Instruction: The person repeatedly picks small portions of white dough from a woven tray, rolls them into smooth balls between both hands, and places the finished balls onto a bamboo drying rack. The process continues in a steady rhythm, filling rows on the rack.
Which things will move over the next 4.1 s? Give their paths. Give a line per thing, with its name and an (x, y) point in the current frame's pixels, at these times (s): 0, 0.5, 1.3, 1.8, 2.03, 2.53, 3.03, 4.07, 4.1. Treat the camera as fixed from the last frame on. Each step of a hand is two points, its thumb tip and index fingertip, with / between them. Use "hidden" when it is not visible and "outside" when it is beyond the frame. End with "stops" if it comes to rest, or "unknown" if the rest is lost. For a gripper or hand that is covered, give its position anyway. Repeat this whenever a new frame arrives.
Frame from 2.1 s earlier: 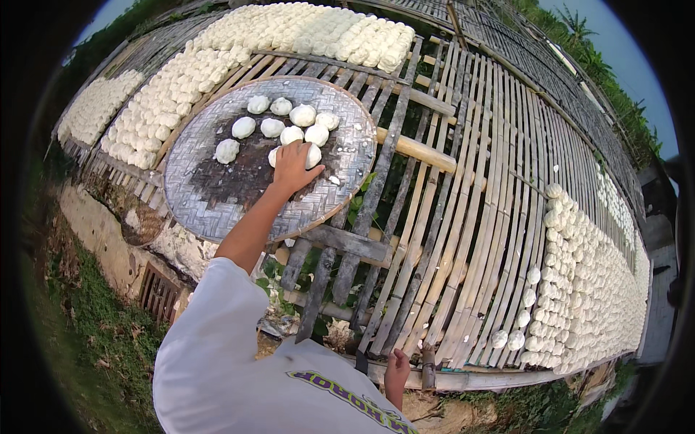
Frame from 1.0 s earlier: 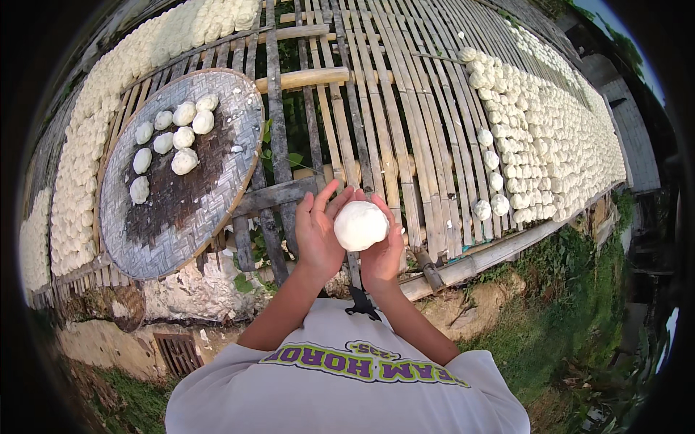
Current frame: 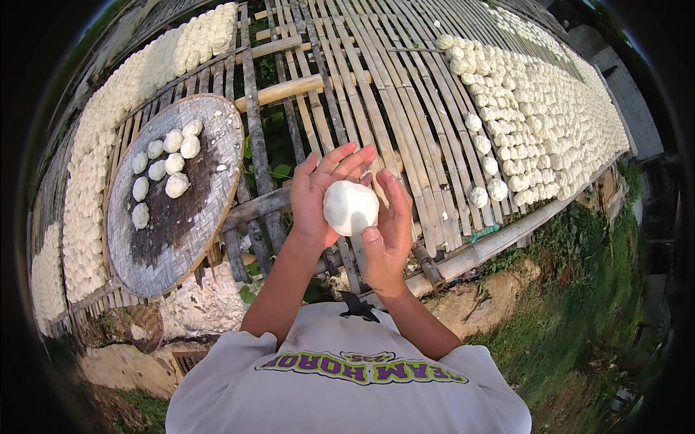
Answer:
white dough ball: (351, 207) (409, 193) (471, 170) stops
white dough ball: (177, 186) (177, 186) (177, 186) (177, 186) (177, 186) (176, 184) (333, 200) (368, 217) (373, 217)
left hand: (309, 160)/(351, 150) (383, 169)/(402, 171) (359, 196)/(366, 203) (336, 204)/(345, 204) (205, 179)/(201, 178) (184, 178)/(169, 182) (321, 188)/(306, 152) (358, 183)/(394, 183) (362, 183)/(397, 182)
right hand: (360, 223)/(387, 174) (405, 202)/(430, 179) (465, 182)/(469, 158) (463, 177)/(469, 161) (452, 185)/(459, 173) (445, 231)/(446, 228) (359, 168)/(329, 172) (373, 225)/(386, 192) (381, 220)/(394, 190)

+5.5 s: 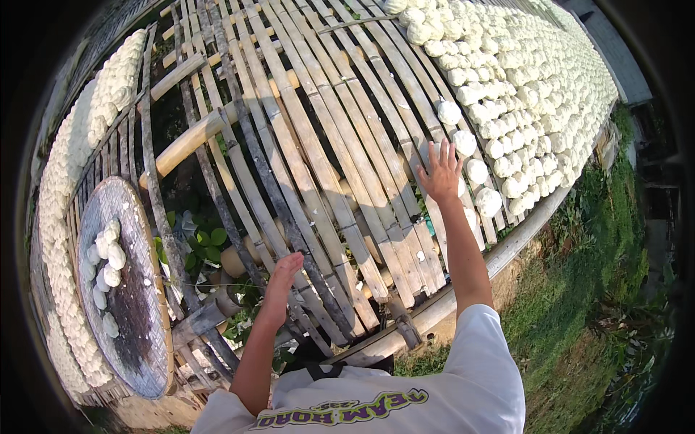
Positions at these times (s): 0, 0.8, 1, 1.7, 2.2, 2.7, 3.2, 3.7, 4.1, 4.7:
white dough ball: (111, 324) (116, 308) (111, 313) (210, 372) (251, 388) (268, 382) (299, 321) (403, 191) (443, 111) (426, 125)
left hand: (284, 260)/(299, 255) (119, 301)/(109, 302) (109, 306)/(104, 305) (172, 360)/(185, 336) (197, 354)/(236, 330) (223, 336)/(279, 321) (275, 295)/(310, 285) (294, 261)/(302, 258) (283, 255)/(292, 255) (224, 304)/(233, 296)
right hand: (421, 165)/(433, 142) (362, 344)/(366, 331) (356, 345)/(359, 333) (213, 365)/(198, 331) (283, 411)/(267, 360) (309, 392)/(298, 345) (345, 324)/(340, 290) (416, 177)/(406, 177) (432, 111)/(449, 107) (303, 328)/(303, 308)

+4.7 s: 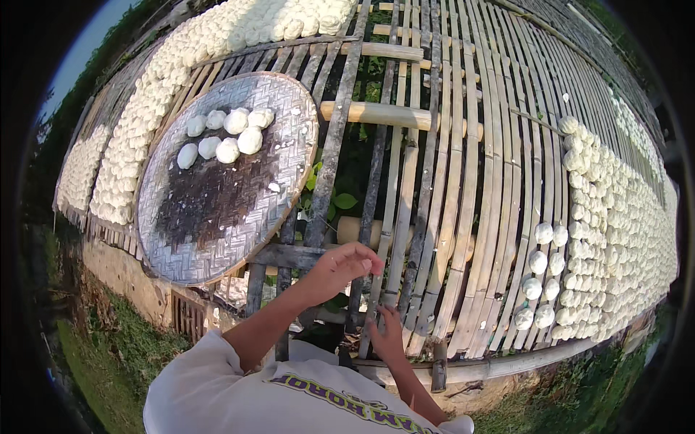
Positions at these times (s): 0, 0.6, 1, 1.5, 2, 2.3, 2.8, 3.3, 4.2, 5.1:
white dough ball: (250, 140) (261, 134) (260, 134) (330, 273) (366, 369) (354, 371) (369, 385) (401, 370) (498, 323) (503, 318)
left hand: (361, 262)/(370, 260) (275, 139)/(260, 125) (268, 136)/(257, 120) (328, 261)/(357, 251) (380, 330)/(418, 320) (361, 321)/(406, 326) (371, 328)/(412, 342) (400, 354)/(423, 344) (403, 297)/(402, 296) (240, 161)/(230, 152)
right hand: (369, 321)/(379, 306) (377, 349)/(384, 343) (395, 354)/(393, 348) (404, 332)/(382, 309) (394, 383)/(400, 349) (382, 401)/(400, 371) (375, 396)/(398, 369) (418, 366)/(420, 341) (487, 318)/(505, 313) (398, 347)/(409, 340)

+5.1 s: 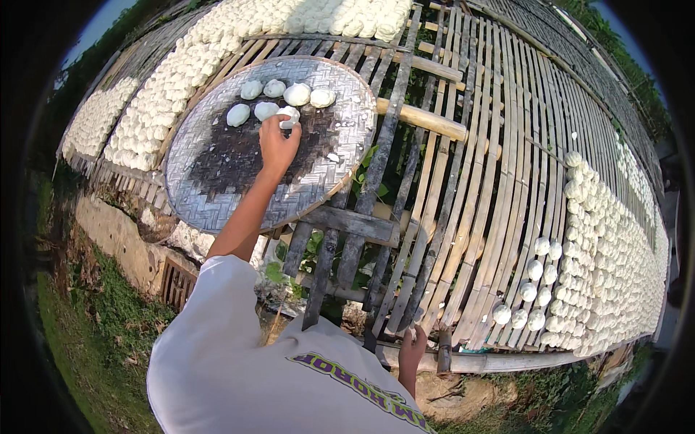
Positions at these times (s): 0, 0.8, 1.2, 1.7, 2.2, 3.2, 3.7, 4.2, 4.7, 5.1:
white dough ball: (288, 117) (299, 118) (341, 164) (397, 289) (422, 306) (427, 299) (483, 318) (505, 289) stops
left hand: (303, 128)/(294, 118) (306, 120)/(303, 108) (334, 159)/(359, 147) (399, 239)/(437, 240) (411, 228)/(433, 236) (441, 247)/(460, 262) (446, 281)/(447, 280) (406, 246)/(408, 249) (364, 212)/(373, 214) (280, 112)/(270, 101)
right hand: (407, 331)/(417, 327) (414, 339)/(419, 336) (423, 273)/(409, 261) (440, 311)/(440, 269) (463, 293)/(445, 269) (434, 322)/(465, 307) (489, 307)/(488, 303) (494, 289)/(507, 278) (489, 285)/(505, 278) (416, 325)/(420, 320)

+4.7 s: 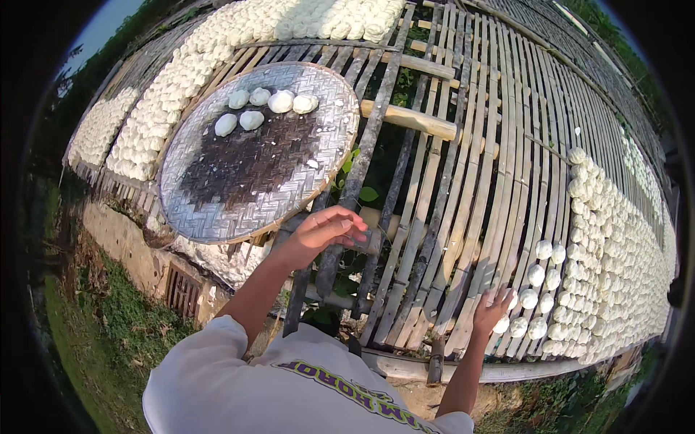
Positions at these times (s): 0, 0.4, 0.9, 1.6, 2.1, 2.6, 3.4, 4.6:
white dough ball: (251, 119) (255, 120) (253, 116) (382, 291) (415, 291) (429, 293) (511, 274) (515, 276)
left hand: (339, 220)/(349, 221) (266, 120)/(255, 109) (255, 102)/(263, 108) (378, 234)/(423, 246) (420, 244)/(453, 262) (431, 253)/(453, 262) (416, 243)/(419, 249) (238, 119)/(228, 113)
right hand: (486, 293)/(503, 285) (407, 333)/(412, 328) (409, 317)/(408, 312) (416, 321)/(422, 281) (440, 318)/(458, 289) (436, 305)/(469, 294) (504, 270)/(522, 264) (403, 347)/(408, 344)

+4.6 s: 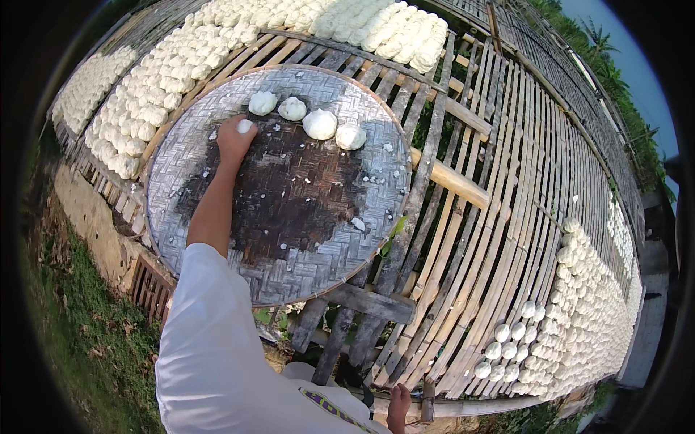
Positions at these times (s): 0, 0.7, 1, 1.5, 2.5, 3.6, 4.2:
white dough ball: (242, 128) (413, 344) (432, 392) (447, 395) (460, 389) (522, 329) (512, 304)
left hand: (255, 126)/(243, 114) (397, 348)/(432, 325) (432, 356)/(447, 356) (454, 346)/(476, 355) (488, 348)/(497, 353) (428, 288)/(429, 289) (439, 316)/(437, 316)
right hand: (396, 387)/(399, 383) (455, 345)/(424, 325) (458, 409)/(458, 377) (460, 419)/(480, 391) (486, 392)/(487, 364) (536, 325)/(528, 322) (485, 305)/(506, 299)

